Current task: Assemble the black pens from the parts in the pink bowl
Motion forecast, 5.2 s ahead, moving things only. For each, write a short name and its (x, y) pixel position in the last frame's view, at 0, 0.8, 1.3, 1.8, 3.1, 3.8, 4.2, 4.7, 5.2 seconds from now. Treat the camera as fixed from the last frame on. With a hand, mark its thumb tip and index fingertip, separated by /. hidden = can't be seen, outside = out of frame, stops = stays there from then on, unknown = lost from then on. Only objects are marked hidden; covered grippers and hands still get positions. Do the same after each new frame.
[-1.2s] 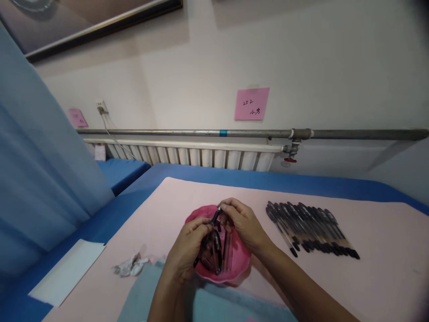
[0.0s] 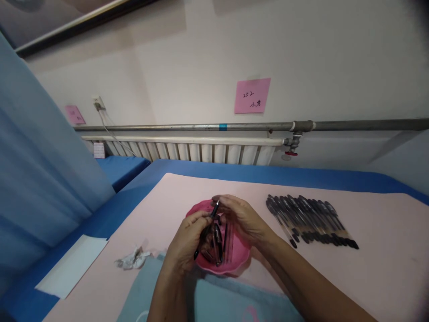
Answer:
black pen with clear barrel: (207, 228) (204, 229) (197, 228) (206, 219) (203, 219) (209, 229) (210, 227) (206, 220) (229, 206)
clear and black pen cap: hidden hidden hidden hidden (221, 204) (226, 199) (223, 197) (211, 200) hidden
left hand: (214, 217)/(214, 221) (210, 219)/(209, 222) (204, 215)/(204, 220) unknown
right hand: (218, 200)/(216, 202) (215, 204)/(213, 206) (213, 210)/(210, 208) (216, 203)/(216, 207) (222, 203)/(227, 200) (227, 196)/(230, 196) (225, 197)/(229, 193) (217, 202)/(217, 196) (236, 219)/(234, 216)

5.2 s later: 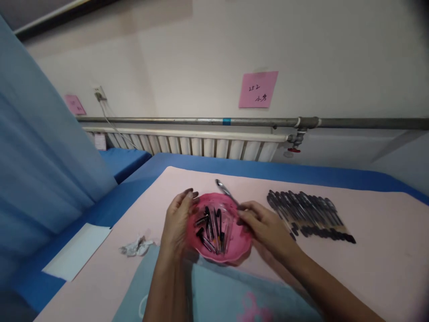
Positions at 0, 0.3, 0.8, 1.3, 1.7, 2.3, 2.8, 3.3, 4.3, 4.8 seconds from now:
black pen with clear barrel: (231, 199) (261, 207) (262, 206) (274, 216) stops
black pen with clear barrel: hidden hidden hidden hidden hidden hidden (207, 213) (206, 212) (195, 202) (217, 205)
left hand: (196, 194)/(195, 192) (199, 207)/(202, 204) (202, 220)/(207, 218) (200, 211)/(204, 210) (202, 216)/(204, 212) (220, 223)/(218, 221) (207, 210)/(209, 216) (207, 208)/(207, 212) (188, 190)/(184, 192) (210, 199)/(212, 198)
right hand: (237, 211)/(236, 209) (269, 217)/(264, 213) (274, 218)/(271, 220) (252, 216)/(246, 216) (229, 232)/(224, 237) (227, 232)/(227, 235) (226, 232)/(224, 234) unknown

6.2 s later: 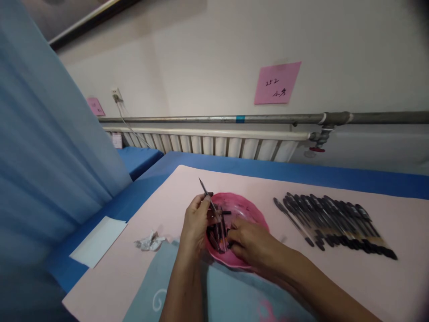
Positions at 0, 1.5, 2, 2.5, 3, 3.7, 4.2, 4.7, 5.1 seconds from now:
black pen with clear barrel: (212, 202) (221, 202) (221, 200) (221, 200) (221, 200) (222, 202) stops
left hand: (212, 194)/(213, 195) (220, 196)/(217, 193) (225, 198)/(217, 193) (226, 199)/(219, 193) (228, 199)/(222, 196) (227, 200)/(222, 198) stops

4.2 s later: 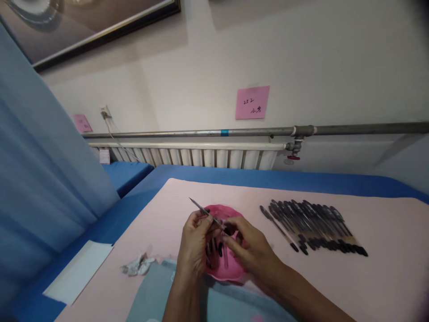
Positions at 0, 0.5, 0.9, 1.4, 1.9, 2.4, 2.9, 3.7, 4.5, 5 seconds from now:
black pen with clear barrel: (210, 216) (210, 217) (209, 218) (194, 212) (201, 215) (199, 216) (200, 215) (220, 218) (214, 226) (206, 221)
black pen grip: hidden hidden hidden hidden hidden hidden hidden (228, 200) (217, 212) (208, 210)
left hand: (214, 214)/(210, 213) (214, 215)/(210, 212) (214, 216)/(210, 213) (198, 210)/(194, 207) (206, 214)/(208, 212) (202, 208)/(205, 213) (203, 210)/(207, 213) (220, 220)/(225, 223) (215, 217)/(216, 220) (209, 215)/(210, 211)
right hand: (227, 233)/(221, 225) (228, 232)/(220, 227) (226, 235)/(219, 229) (217, 262)/(217, 271) (223, 238)/(221, 238) (232, 243)/(228, 248) (219, 226)/(214, 230) (230, 197)/(231, 194) (218, 211)/(220, 203) (223, 224)/(220, 225)

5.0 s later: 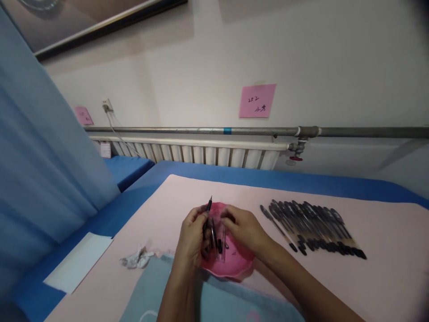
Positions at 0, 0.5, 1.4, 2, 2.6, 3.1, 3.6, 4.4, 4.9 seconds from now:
black pen with clear barrel: (206, 217) (212, 220) (222, 224) (220, 224) (223, 219) (223, 219) (225, 218) (223, 220) (222, 222)
left hand: (209, 212)/(211, 208) (214, 216)/(217, 212) (223, 220)/(227, 217) (223, 215)/(224, 216) unknown
right hand: (223, 221)/(220, 222) (224, 244)/(214, 247) (233, 200)/(235, 196) (229, 201)/(230, 197) (231, 199)/(234, 195) (230, 200)/(234, 195) (230, 198)/(234, 194) (227, 201)/(228, 193) (226, 202)/(226, 202)

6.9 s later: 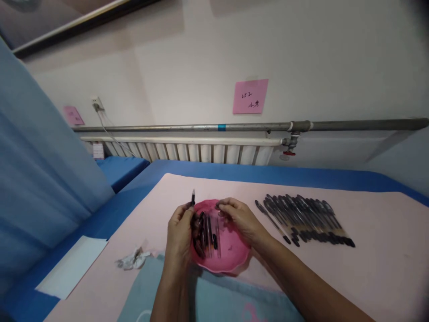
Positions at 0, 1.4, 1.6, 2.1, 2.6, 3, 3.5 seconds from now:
black pen with clear barrel: (192, 213) (208, 221) (212, 222) (212, 222) (211, 219) (220, 219) (325, 223)
clear and black pen cap: hidden (230, 193) (228, 194) (227, 195) (218, 203) (219, 197) (320, 203)
left hand: (197, 207)/(196, 208) (213, 218)/(215, 215) (215, 220)/(218, 218) (215, 221)/(218, 217) (215, 219)/(217, 212) (224, 216)/(221, 209) (258, 279)/(250, 259)
right hand: (219, 207)/(217, 207) (232, 189)/(234, 183) (228, 192)/(230, 185) (230, 191)/(231, 186) (219, 203)/(218, 195) (230, 232)/(225, 229) (329, 238)/(319, 233)

